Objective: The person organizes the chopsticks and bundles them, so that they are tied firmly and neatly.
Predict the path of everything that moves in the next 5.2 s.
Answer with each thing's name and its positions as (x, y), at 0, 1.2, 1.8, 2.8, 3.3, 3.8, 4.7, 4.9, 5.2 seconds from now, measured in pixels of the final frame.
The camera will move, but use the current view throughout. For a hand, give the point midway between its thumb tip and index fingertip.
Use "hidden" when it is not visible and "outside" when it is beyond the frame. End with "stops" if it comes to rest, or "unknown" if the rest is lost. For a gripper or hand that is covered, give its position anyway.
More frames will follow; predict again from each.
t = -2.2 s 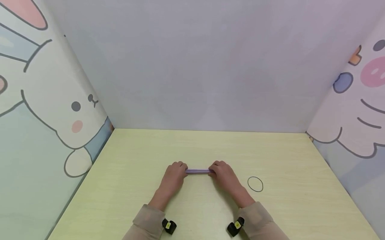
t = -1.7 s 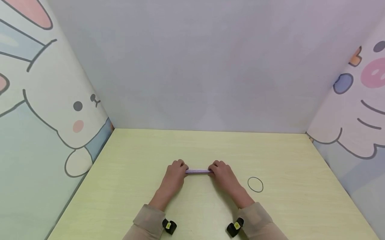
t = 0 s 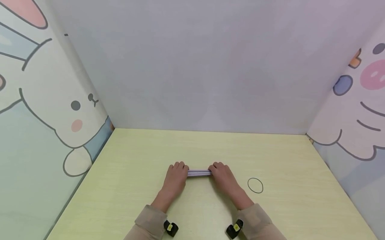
left hand: (184, 175) (179, 164) stops
right hand: (212, 174) (216, 166) (221, 156) (227, 158) (233, 157) (229, 152) (238, 157) (239, 160) (240, 166)

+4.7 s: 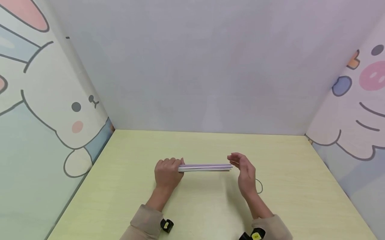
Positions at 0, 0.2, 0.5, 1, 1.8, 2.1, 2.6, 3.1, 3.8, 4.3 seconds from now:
thin dark elastic band: (256, 186) (256, 186) hidden hidden (252, 184) (252, 183) (251, 178) (249, 172) (230, 170) (224, 170)
right hand: (238, 158) (239, 160) (240, 167) (246, 179) (251, 189) (252, 191) (253, 182) (251, 172) (234, 173) (228, 178)

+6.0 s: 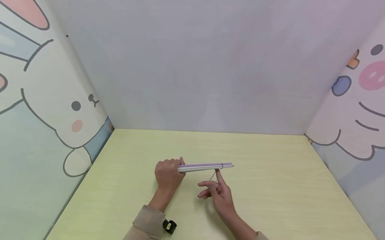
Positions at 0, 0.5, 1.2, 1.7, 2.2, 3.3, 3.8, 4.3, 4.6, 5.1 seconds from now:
right hand: (215, 176) (220, 174) (231, 172) (222, 175) (225, 179) (206, 188) (217, 181) (216, 174) (216, 172) (228, 171)

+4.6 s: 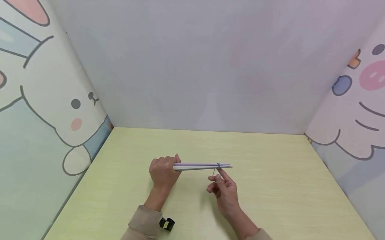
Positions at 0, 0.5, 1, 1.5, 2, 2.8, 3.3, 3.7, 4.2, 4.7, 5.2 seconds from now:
bunch of pastel chopsticks: (194, 167) (195, 168) (195, 168) (194, 170) (194, 170) (195, 171) (198, 173) stops
left hand: (172, 165) (174, 165) (173, 164) (173, 165) (173, 165) (175, 166) (178, 167) stops
right hand: (216, 171) (228, 171) (222, 171) (220, 174) (219, 175) (219, 177) (214, 179) (218, 180) (217, 177) (215, 179) (213, 177)

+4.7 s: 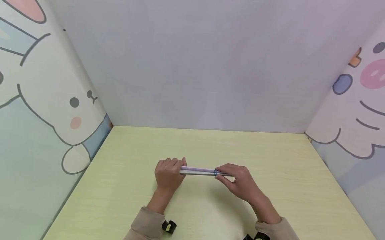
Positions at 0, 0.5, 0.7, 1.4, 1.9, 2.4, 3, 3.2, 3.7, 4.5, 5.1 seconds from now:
bunch of pastel chopsticks: (200, 171) (200, 171) (200, 171) (201, 172) (206, 175) (203, 173) (206, 175) (204, 174) (208, 176) (202, 172) (204, 172)
thin dark elastic band: (215, 173) (212, 172) (212, 172) (210, 173) (208, 173) (207, 174) (205, 175) (203, 174) (205, 175) (198, 172) (201, 172)
left hand: (180, 166) (179, 165) (179, 166) (180, 168) (186, 169) (183, 168) (185, 169) (184, 169) (188, 169) (186, 167) (190, 176)
right hand: (216, 178) (214, 177) (214, 176) (210, 176) (204, 180) (209, 178) (204, 179) (206, 178) (203, 181) (214, 177) (222, 175)

